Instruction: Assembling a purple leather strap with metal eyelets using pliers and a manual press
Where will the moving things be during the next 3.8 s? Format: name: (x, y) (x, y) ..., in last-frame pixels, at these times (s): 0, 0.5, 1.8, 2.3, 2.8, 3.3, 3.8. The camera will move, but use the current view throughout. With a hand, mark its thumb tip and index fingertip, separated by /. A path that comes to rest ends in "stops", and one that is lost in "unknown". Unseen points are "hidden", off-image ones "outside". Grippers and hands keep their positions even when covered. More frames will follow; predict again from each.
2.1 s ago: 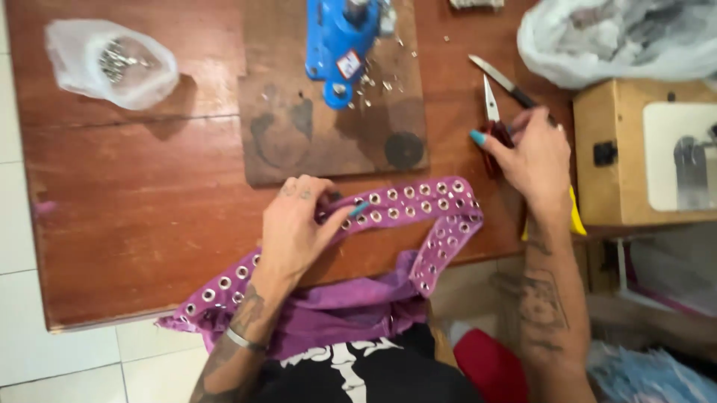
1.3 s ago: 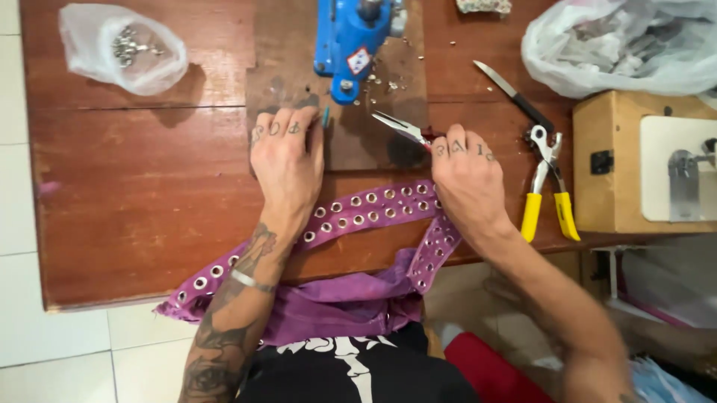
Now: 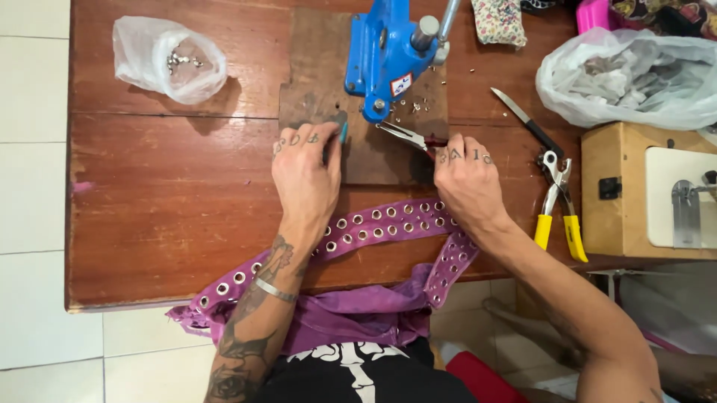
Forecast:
purple eyelet strap with attached fabric: (361, 228) (361, 228) (361, 228) (361, 228) (361, 228) (378, 252) (371, 272)
red-handled needle-nose pliers: (426, 142) (433, 169) (427, 176) (425, 177) (450, 210) (463, 208) (406, 222)
small silver rivet: (378, 125) (378, 153) (377, 150) (376, 152) (394, 194) (417, 200) hidden
left hand: (338, 138)/(339, 131) (364, 144)/(369, 142) (369, 147)/(372, 147) (370, 149)/(373, 148) (382, 191)/(367, 190) (380, 253)/(370, 235) (374, 304)/(371, 271)
right hand: (442, 151)/(448, 152) (443, 165)/(456, 176) (441, 183)/(458, 188) (439, 189)/(455, 191) (458, 213)/(476, 215) (472, 216)/(489, 211) (408, 203)/(421, 197)

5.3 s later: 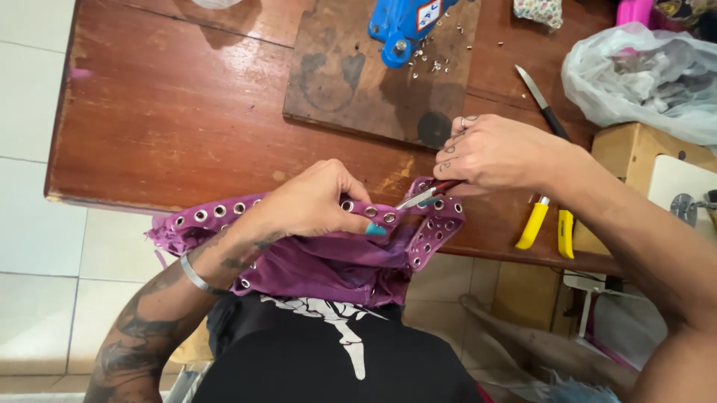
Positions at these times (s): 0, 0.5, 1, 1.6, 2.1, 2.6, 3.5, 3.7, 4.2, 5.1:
purple eyelet strap with attached fabric: (370, 219) (366, 207) (364, 223) (371, 161) (372, 160) (370, 155) (363, 158) (362, 159) (368, 162) (371, 202)
red-handled needle-nose pliers: (435, 191) (476, 150) (415, 197) (512, 165) (508, 162) stops
left hand: (371, 236)/(361, 230) (365, 236)/(352, 228) (382, 246)/(365, 235) (377, 154)/(364, 156) (376, 165)/(351, 173) (377, 160)/(346, 170) (381, 163)/(359, 170) (378, 164)/(357, 170) (376, 168)/(358, 175) (383, 196)/(371, 204)
right hand: (441, 197)/(453, 179) (466, 162)/(495, 163) (383, 211)/(409, 214) (505, 172)/(516, 186) (476, 75)/(492, 57) (419, 89)/(429, 45) (428, 105)/(445, 105) (415, 87)/(436, 77) (424, 144)/(428, 146) (397, 174)/(395, 185)

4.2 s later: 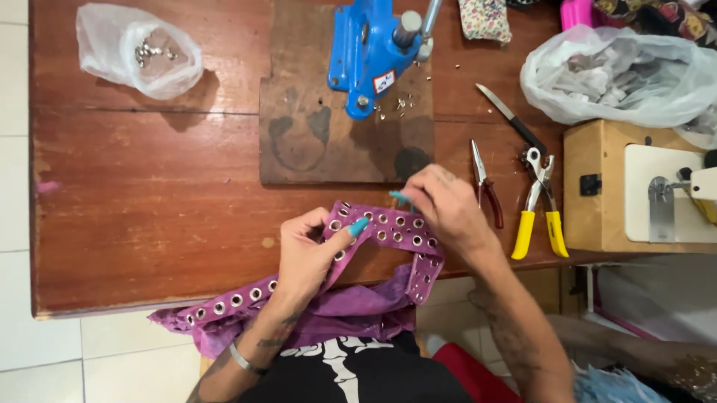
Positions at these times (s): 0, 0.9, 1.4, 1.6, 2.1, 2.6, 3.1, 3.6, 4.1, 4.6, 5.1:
purple eyelet strap with attached fabric: (351, 229) (364, 267) (368, 275) (369, 281) (363, 286) (362, 285) (362, 283) (354, 265) (354, 251) (356, 259) (353, 263)
left hand: (359, 229)/(343, 241) (371, 256)/(361, 266) (371, 262)/(364, 272) (371, 269)/(363, 279) (370, 275)/(358, 284) (368, 280)/(361, 288) (365, 281)/(359, 283) (370, 262)/(364, 262) (366, 241)/(363, 237) (365, 251)/(362, 246) (359, 255)/(353, 255)
right hand: (401, 193)/(405, 193) (381, 235)/(381, 241) (380, 245)/(388, 252) (378, 251)/(387, 254) (377, 257)/(377, 257) (375, 254)/(378, 256) (374, 249)/(381, 256) (369, 224)/(376, 238) (365, 212)/(371, 228) (370, 229)/(366, 228) (360, 239)/(359, 237)

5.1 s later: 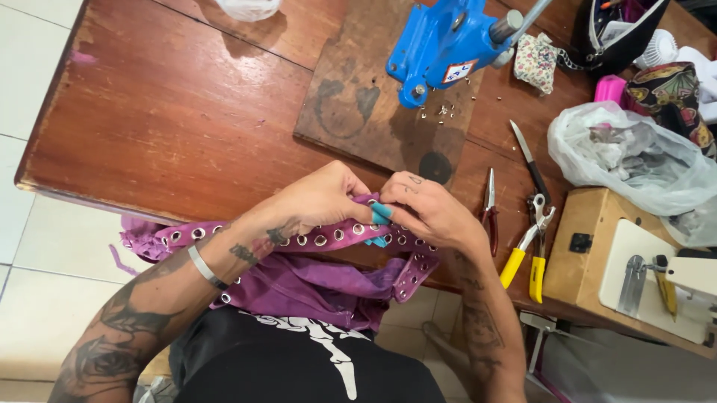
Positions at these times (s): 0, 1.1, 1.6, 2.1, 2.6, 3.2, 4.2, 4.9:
right hand: (381, 207)/(379, 207) (380, 207)/(379, 211) (376, 208)/(372, 209) (387, 200)/(389, 213) (381, 198)/(382, 208) (379, 203)/(380, 210) (373, 193)/(372, 203) (375, 186)/(376, 191)

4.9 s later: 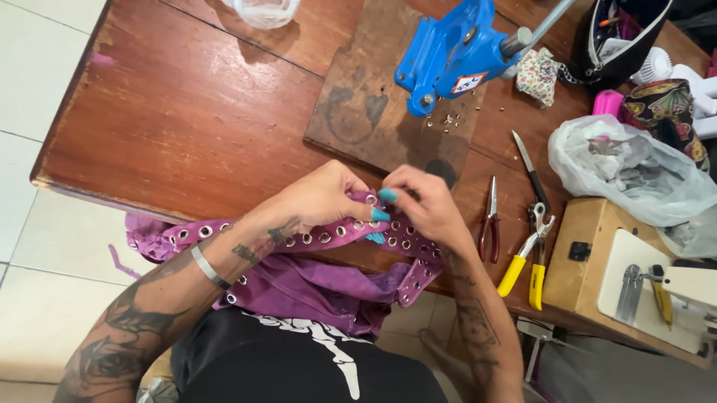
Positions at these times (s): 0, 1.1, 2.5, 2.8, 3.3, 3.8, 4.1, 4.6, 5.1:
purple eyelet strap with attached fabric: (366, 225) (375, 215) (373, 220) (372, 221) (369, 219) (375, 221) (369, 218) (369, 233) (362, 245)
left hand: (372, 221)/(371, 218) (368, 228)/(365, 236) (371, 250)/(362, 255) (360, 253)/(359, 260) (364, 245)/(346, 253) (361, 250)/(339, 253) (370, 247)/(354, 257) (370, 248)/(365, 255) (370, 237)/(359, 245)
right hand: (387, 189)/(387, 194) (381, 228)/(393, 230) (376, 246)/(391, 236) (376, 249)/(395, 244) (376, 251)/(383, 242) (377, 258)/(386, 250) (380, 246)/(387, 238) (386, 240)/(381, 244) (384, 226)/(384, 241)

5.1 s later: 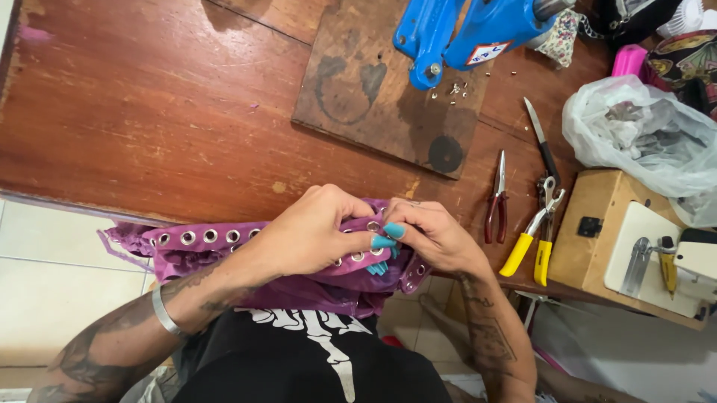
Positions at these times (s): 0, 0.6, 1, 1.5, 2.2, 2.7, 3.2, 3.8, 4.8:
purple eyelet strap with attached fabric: (366, 249) (365, 251) (364, 237) (361, 231) (373, 228) (370, 214) (369, 213) (376, 221) (365, 232)
left hand: (374, 239)/(362, 249) (374, 241)/(366, 250) (368, 233)/(363, 239) (365, 222)/(359, 230) (378, 226)/(369, 235) (361, 238)/(356, 250) (368, 241)/(352, 255) (364, 259)/(364, 263) (356, 269)/(349, 280)
right hand: (389, 227)/(389, 241) (391, 221)/(388, 231) (405, 203)/(399, 217) (410, 194)/(411, 221) (403, 226)/(409, 224) (378, 242)/(389, 229) (377, 248)/(385, 234) (384, 246)/(388, 239) (375, 274)/(382, 260)

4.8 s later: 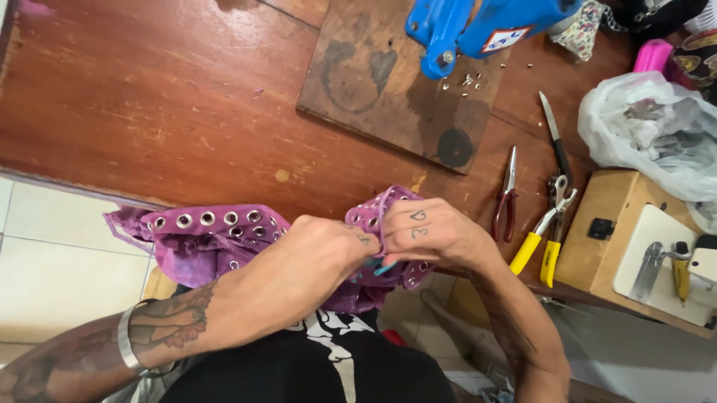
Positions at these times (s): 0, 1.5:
left hand: (362, 264)/(354, 274) (365, 259)/(339, 268)

